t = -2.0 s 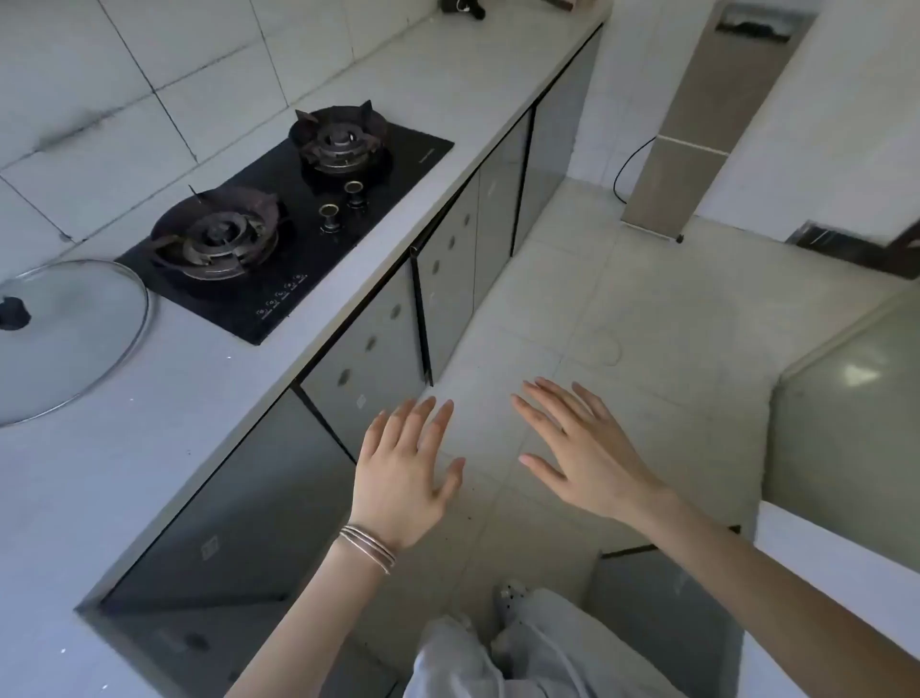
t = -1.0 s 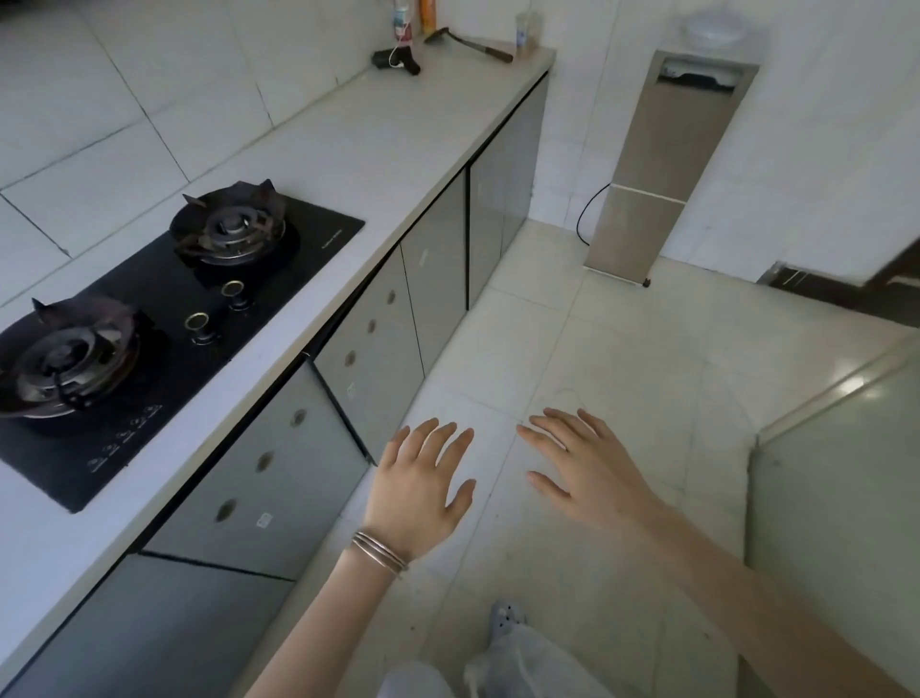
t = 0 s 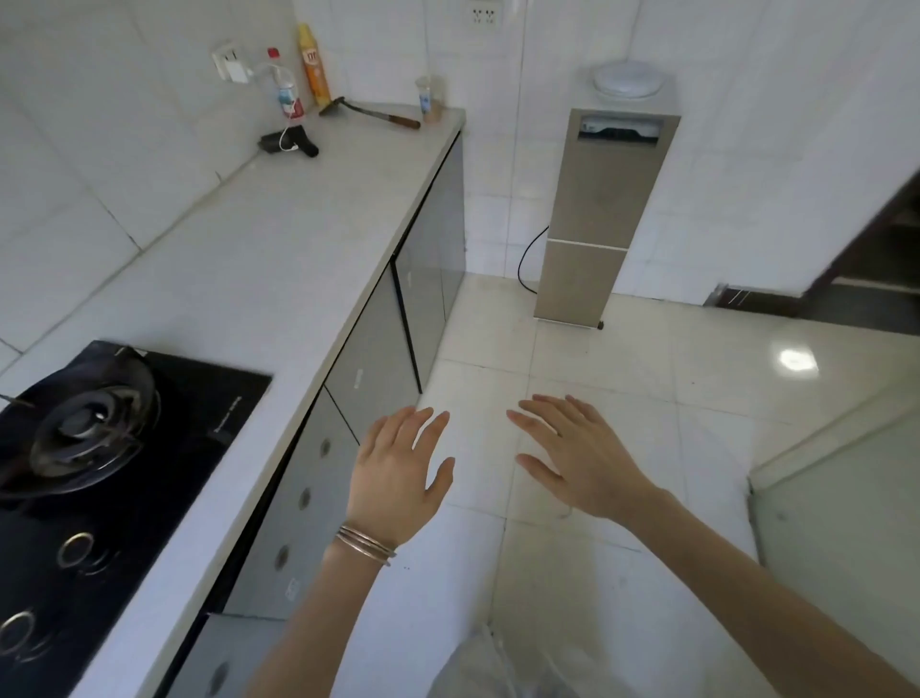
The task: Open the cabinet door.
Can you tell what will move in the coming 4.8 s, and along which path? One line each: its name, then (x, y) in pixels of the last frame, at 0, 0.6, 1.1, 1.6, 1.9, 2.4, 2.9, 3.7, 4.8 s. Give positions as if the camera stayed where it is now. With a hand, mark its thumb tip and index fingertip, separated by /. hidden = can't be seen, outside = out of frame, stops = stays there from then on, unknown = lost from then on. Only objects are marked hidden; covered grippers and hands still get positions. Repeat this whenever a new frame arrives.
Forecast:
grey cabinet door, right-hinged: (423, 295) (423, 295) (423, 295) (423, 295) (423, 295) (423, 295) (415, 286) (441, 268) (486, 246)
left hand: (447, 456)/(439, 421) (462, 356)/(451, 340) (474, 268)/(459, 258) (436, 235)/(424, 230) (407, 236)/(395, 231) (388, 251)/(377, 239) (388, 250)/(376, 236) (397, 249)/(383, 236) (435, 238)/(420, 218)
right hand: (520, 451)/(517, 416) (512, 343)/(504, 325) (501, 248)/(488, 238) (456, 217)/(444, 212) (426, 216)/(417, 216) (408, 242)/(402, 237) (396, 239)/(399, 233) (433, 244)/(440, 243) (521, 209)/(513, 204)

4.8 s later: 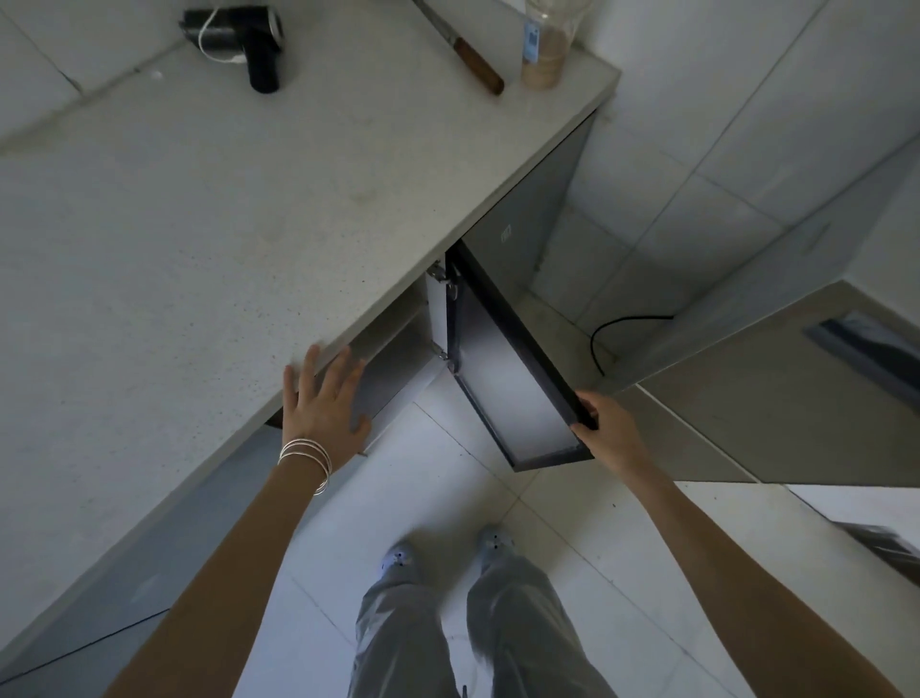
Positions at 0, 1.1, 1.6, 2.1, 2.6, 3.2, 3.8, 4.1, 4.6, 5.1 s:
grey cabinet door, right-hinged: (515, 374) (517, 339) stops
grey cabinet door, left-hinged: (223, 525) (223, 525) (223, 525) (223, 525) (195, 534) (204, 550) (207, 635) (191, 697) outside outside
left hand: (361, 423)/(354, 365) (240, 556)/(200, 521) (228, 501)/(198, 503) (211, 458)/(189, 490) (211, 446)/(186, 469) (260, 478)/(211, 519) (290, 623)/(241, 647) outside outside outside
right hand: (570, 427)/(568, 396) (263, 455)/(218, 398) (248, 438)/(209, 408) (262, 417)/(201, 404) (259, 415)/(198, 404) (275, 427)/(198, 405) (306, 579)/(230, 558) (325, 642)/(254, 612) outside/(226, 679) outside/(228, 643)

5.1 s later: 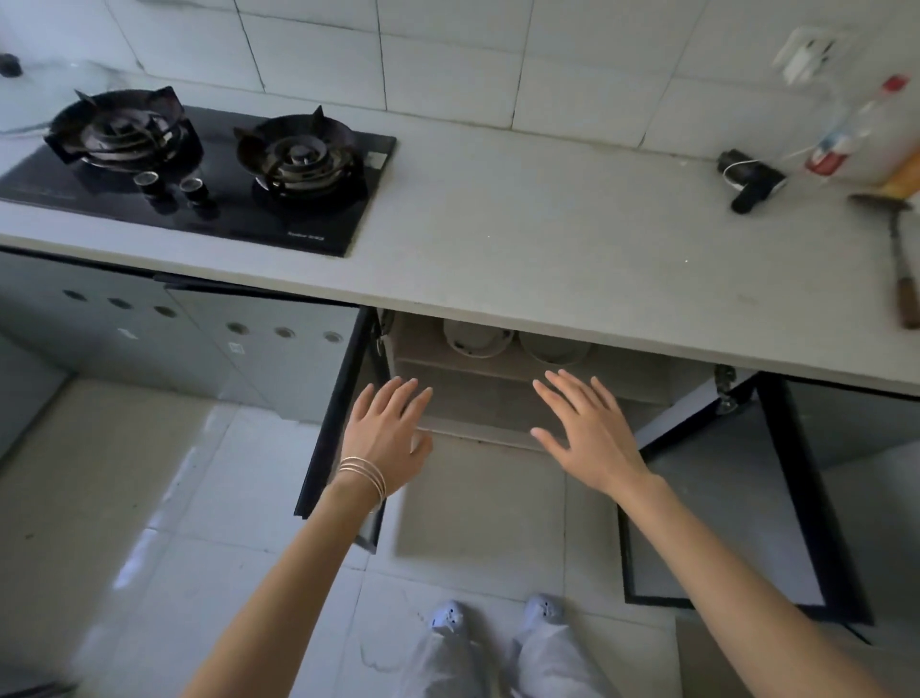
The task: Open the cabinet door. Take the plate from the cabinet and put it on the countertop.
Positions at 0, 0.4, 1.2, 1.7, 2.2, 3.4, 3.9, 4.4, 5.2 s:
white plate with red flowers: (555, 345) (555, 345) (555, 345) (555, 345) (555, 345) (555, 375) (556, 369) (556, 368) (565, 408)
left hand: (425, 437)/(424, 393) (516, 414)/(508, 379) (526, 394)/(522, 373) (499, 389)/(498, 371) (511, 379)/(512, 362) (527, 386)/(527, 369) (534, 371)/(528, 346) (537, 373)/(530, 345) (540, 410)/(524, 381)
right hand: (536, 424)/(540, 381) (602, 417)/(607, 378) (577, 389)/(576, 364) (533, 395)/(538, 376) (547, 376)/(551, 362) (563, 395)/(559, 389) (575, 377)/(584, 360) (571, 378)/(580, 357) (584, 426)/(597, 400)

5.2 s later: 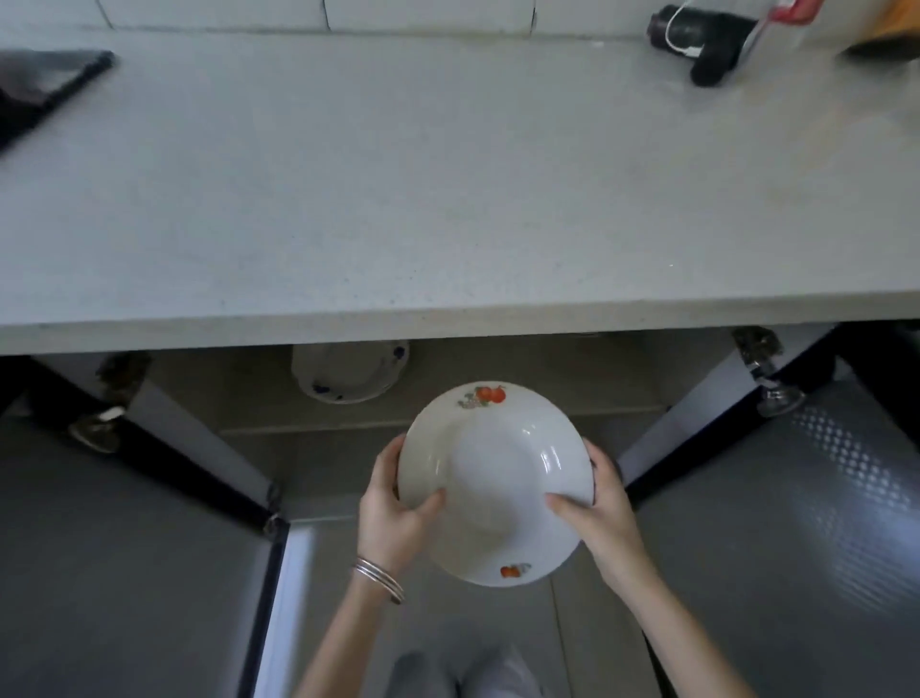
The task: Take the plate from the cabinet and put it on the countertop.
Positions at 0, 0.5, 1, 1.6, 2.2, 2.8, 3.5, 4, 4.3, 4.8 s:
white plate with red flowers: (496, 484) (497, 638) hidden hidden hidden hidden hidden hidden hidden hidden
left hand: (448, 496)/(414, 436) outside/(179, 460) unknown
right hand: (545, 506)/(560, 441) (735, 652)/(676, 447) unknown

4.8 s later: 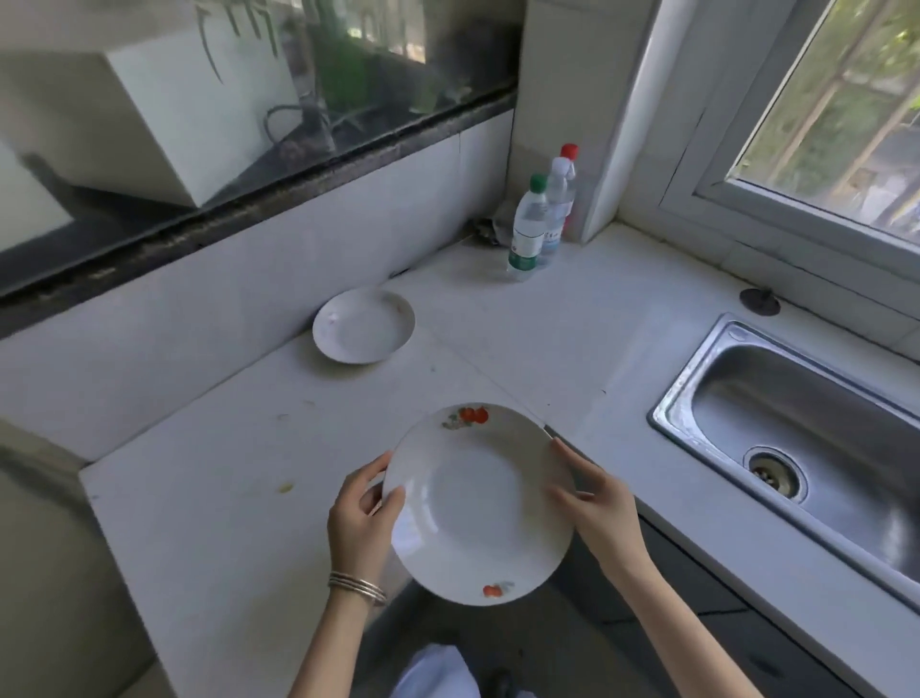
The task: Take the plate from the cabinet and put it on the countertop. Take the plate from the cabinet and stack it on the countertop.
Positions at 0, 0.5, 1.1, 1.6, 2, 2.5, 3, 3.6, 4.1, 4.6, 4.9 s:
white plate with red flowers: (479, 504) (407, 389) (375, 325) (370, 325) (370, 325) (367, 314) (368, 320) (368, 320) hidden hidden hidden
left hand: (400, 492)/(389, 457) (350, 395)/(334, 360) (330, 330)/(318, 313) (330, 340)/(313, 318) (333, 331)/(319, 320) (333, 319)/(306, 307) (320, 356)/(291, 350) outside outside unknown
right hand: (549, 492)/(551, 437) (462, 371)/(457, 339) (418, 310)/(409, 288) (407, 304)/(396, 281) (410, 306)/(397, 283) (394, 294)/(389, 264) (379, 303)/(365, 286) (297, 597)/(262, 583) outside outside unknown

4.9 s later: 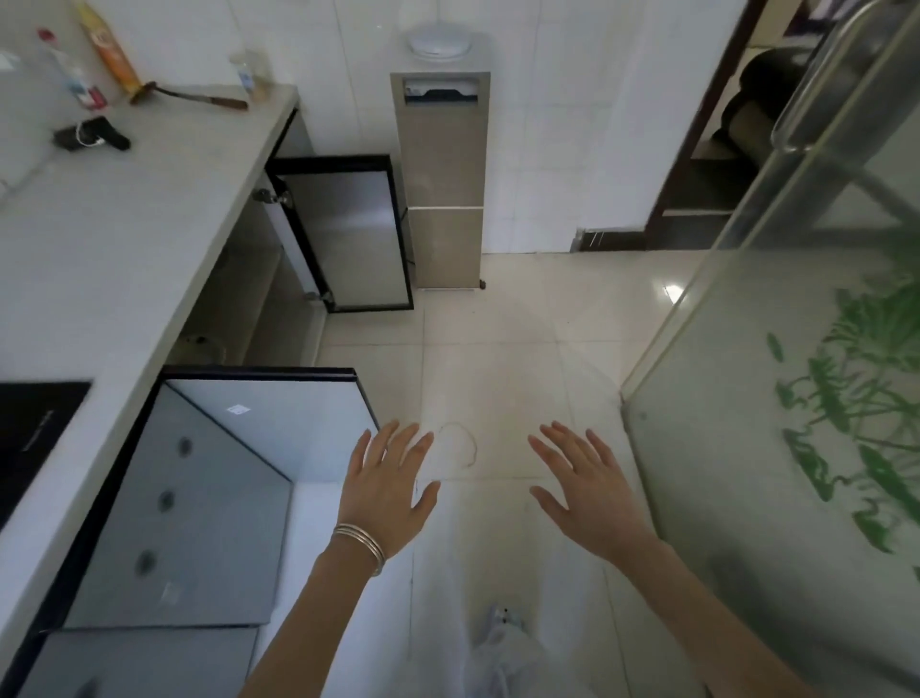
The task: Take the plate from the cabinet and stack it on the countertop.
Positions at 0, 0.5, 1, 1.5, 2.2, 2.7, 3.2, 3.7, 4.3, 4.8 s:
left hand: (437, 469)/(423, 449) (450, 415)/(431, 395) (410, 303)/(392, 287) (372, 273)/(348, 273) (362, 228)/(340, 243) (290, 238)/(270, 255) (252, 283)/(241, 303) (250, 351)/(235, 365) (223, 363)/(206, 376) (228, 358)/(218, 372)
right hand: (535, 475)/(538, 445) (535, 403)/(530, 374) (475, 271)/(469, 253) (416, 233)/(404, 225) (386, 193)/(365, 194) (308, 208)/(282, 206) (259, 257)/(239, 259) (253, 321)/(233, 320) (228, 347)/(212, 352) (233, 343)/(227, 347)

